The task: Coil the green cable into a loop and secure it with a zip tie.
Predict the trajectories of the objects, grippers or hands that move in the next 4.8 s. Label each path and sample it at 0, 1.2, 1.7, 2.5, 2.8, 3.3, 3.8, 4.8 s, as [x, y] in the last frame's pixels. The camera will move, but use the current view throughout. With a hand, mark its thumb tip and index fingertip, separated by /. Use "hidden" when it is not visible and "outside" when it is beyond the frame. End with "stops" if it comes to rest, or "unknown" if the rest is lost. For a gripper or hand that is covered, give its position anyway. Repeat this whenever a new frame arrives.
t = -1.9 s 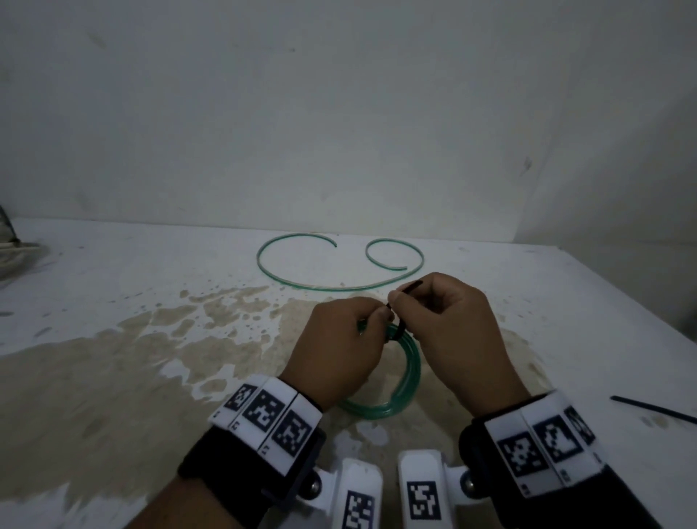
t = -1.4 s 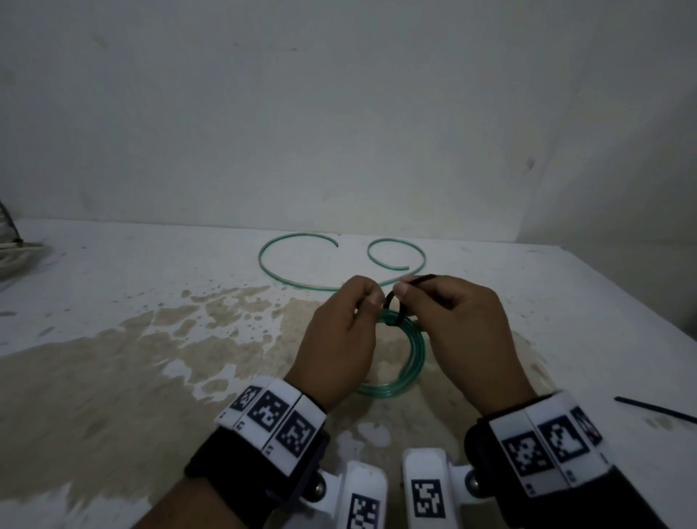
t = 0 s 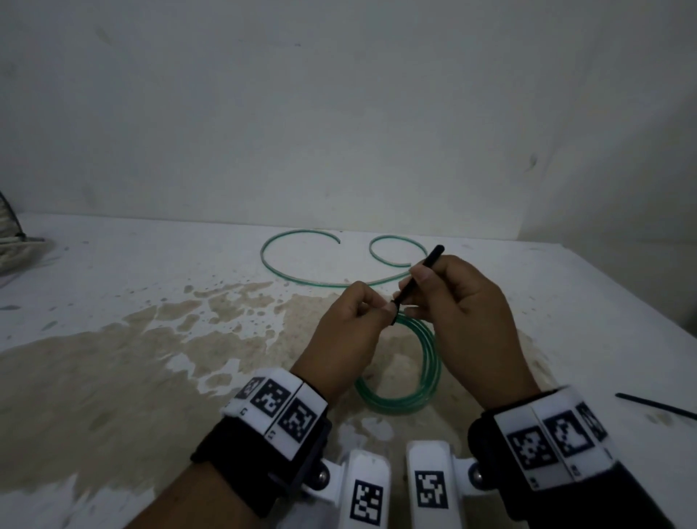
coiled green cable: [399, 365] [410, 379] [402, 371] [298, 349] [185, 373] [43, 367] outside outside
black zip tie: [414, 281] [412, 293] [408, 282] [258, 257] [141, 278] outside outside outside
left hand: [390, 301]/[385, 317] [382, 312]/[386, 323] [398, 305]/[401, 308] [255, 280]/[265, 279] [133, 301]/[132, 310] outside outside outside
right hand: [422, 267]/[406, 283] [401, 302]/[397, 309] [402, 292]/[392, 299] [267, 287]/[253, 270] [121, 291]/[113, 300] outside outside [46, 274]/[35, 303]

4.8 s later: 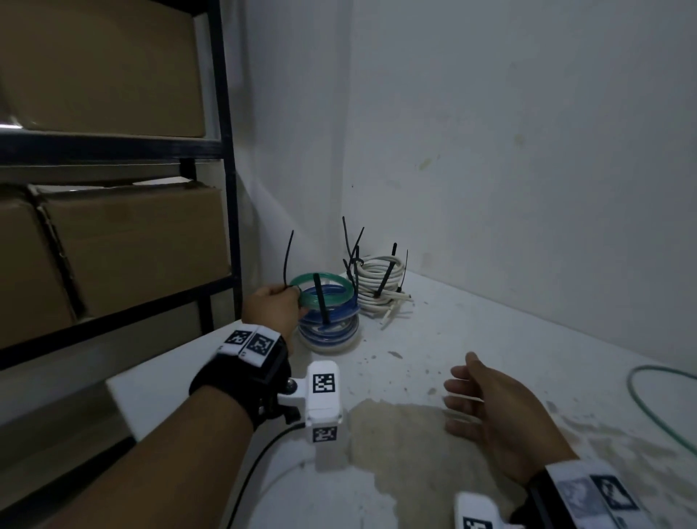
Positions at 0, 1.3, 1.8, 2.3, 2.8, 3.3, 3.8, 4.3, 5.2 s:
black zip tie: [286, 265] [285, 287] hidden hidden hidden hidden hidden hidden hidden
green cable: [659, 409] [659, 409] [659, 409] outside [580, 447] [649, 461] outside outside outside
left hand: [299, 291]/[296, 287] [276, 281]/[266, 278] [673, 447]/[692, 458] [692, 474]/outside [611, 418]/[635, 430] [605, 420]/[614, 431] outside outside outside
right hand: [464, 354]/[446, 376] [511, 358]/[500, 379] outside outside outside outside outside unknown

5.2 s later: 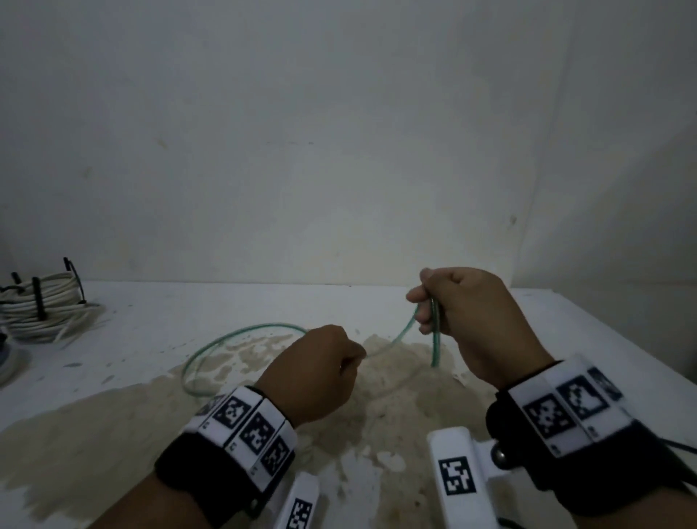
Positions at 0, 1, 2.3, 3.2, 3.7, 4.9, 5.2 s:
green cable: [359, 349] [308, 338] [337, 348] [408, 269] [392, 263] [343, 325] [350, 323]
left hand: [357, 351]/[348, 370] [360, 349]/[368, 349] [325, 284]/[336, 288] [323, 307]/[341, 301] [358, 325]/[367, 313] [291, 266]/[284, 271] [349, 312]/[343, 318]
right hand: [424, 272]/[416, 284] [352, 318]/[342, 332] [353, 326]/[329, 328] [450, 239]/[443, 236] [434, 234]/[420, 224] [384, 307]/[375, 306] [369, 309]/[362, 316]

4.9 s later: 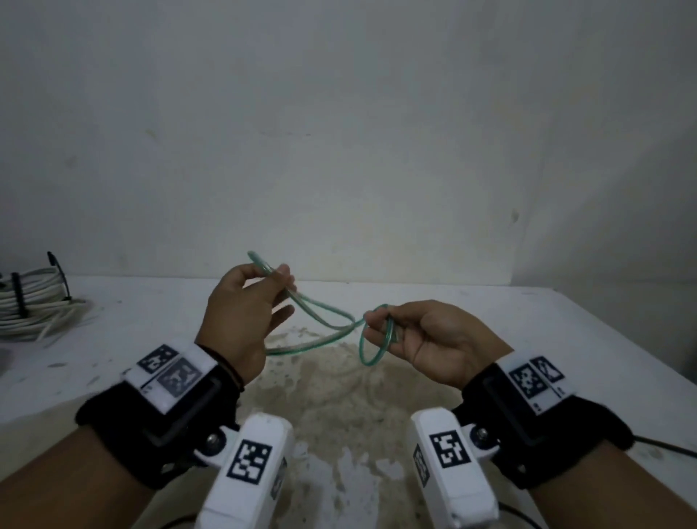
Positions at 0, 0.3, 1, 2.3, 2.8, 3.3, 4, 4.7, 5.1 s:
green cable: [340, 323] [347, 322] [341, 334] [385, 281] [397, 280] [386, 299] [387, 302] [381, 315] [374, 314]
left hand: [287, 264]/[280, 270] [348, 314]/[342, 321] [339, 312]/[359, 320] [333, 336]/[339, 336] [404, 316]/[397, 299] [392, 311]/[398, 312] [404, 335]/[401, 336] [397, 350]/[382, 360] [395, 334]/[401, 327]
right hand: [384, 308]/[376, 308] [369, 310]/[361, 318] [357, 319]/[346, 328] [416, 261]/[401, 259] [415, 256]/[396, 256] [396, 277]/[383, 276] [389, 287]/[372, 285] [387, 294]/[372, 300] [388, 301]/[369, 286]

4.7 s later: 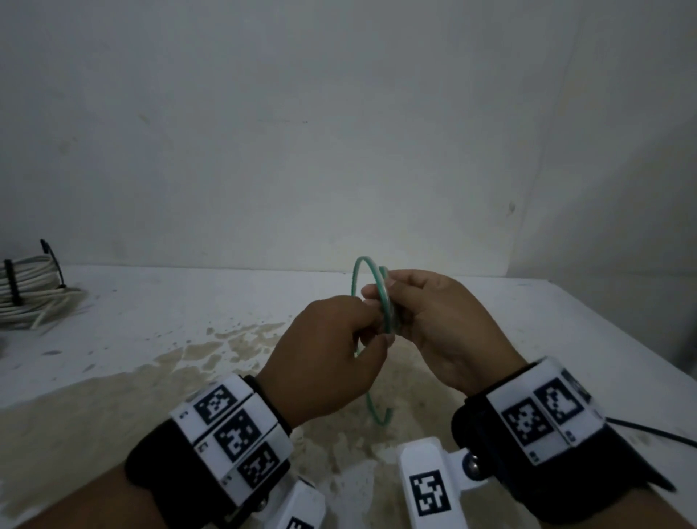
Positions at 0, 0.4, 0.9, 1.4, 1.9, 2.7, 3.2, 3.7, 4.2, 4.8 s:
green cable: [377, 301] [369, 300] [377, 320] [382, 324] [381, 317] [297, 259] [309, 312] [321, 343] [327, 342] [368, 320]
left hand: [393, 335]/[377, 346] [391, 320]/[396, 313] [378, 309]/[378, 305] [362, 296]/[375, 285] [364, 276]/[388, 292] [255, 217]/[274, 231] [291, 270]/[311, 299] [325, 297]/[336, 330] [322, 286]/[333, 322] [328, 274]/[348, 286]
right hand: [384, 281]/[368, 287] [384, 288]/[366, 273] [380, 300]/[355, 297] [399, 282]/[376, 283] [388, 263]/[371, 271] [358, 352]/[367, 356] [379, 249]/[382, 236] [324, 287]/[307, 282] [338, 306]/[322, 282] [390, 284]/[372, 260]

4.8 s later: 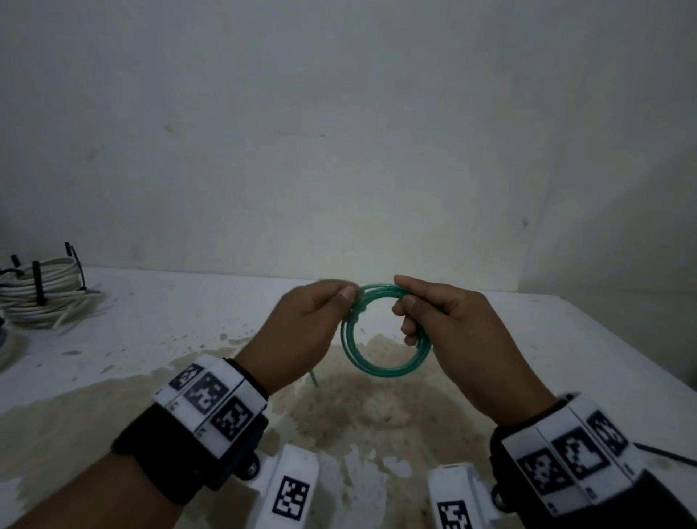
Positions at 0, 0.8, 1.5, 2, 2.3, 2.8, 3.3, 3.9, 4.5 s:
green cable: [384, 332] [388, 361] [451, 395] [434, 392] [408, 373] [389, 367] [370, 370] [374, 382] [372, 388]
black zip tie: [668, 455] [668, 455] [668, 455] [631, 433] [492, 369] [387, 347] [380, 346] [377, 356] [392, 367]
left hand: [346, 285]/[365, 297] [378, 304]/[392, 317] [420, 347]/[442, 357] [402, 354]/[417, 356] [378, 345]/[392, 342] [368, 338]/[384, 347] [357, 329]/[367, 325] [356, 339]/[364, 350] [366, 334]/[372, 323]
right hand: [408, 297]/[391, 273] [404, 312]/[389, 290] [597, 389]/[591, 384] [634, 429]/[638, 419] [476, 363]/[474, 377] [391, 347]/[380, 363] [395, 341]/[383, 327] [382, 394]/[376, 372] [402, 340]/[396, 325]

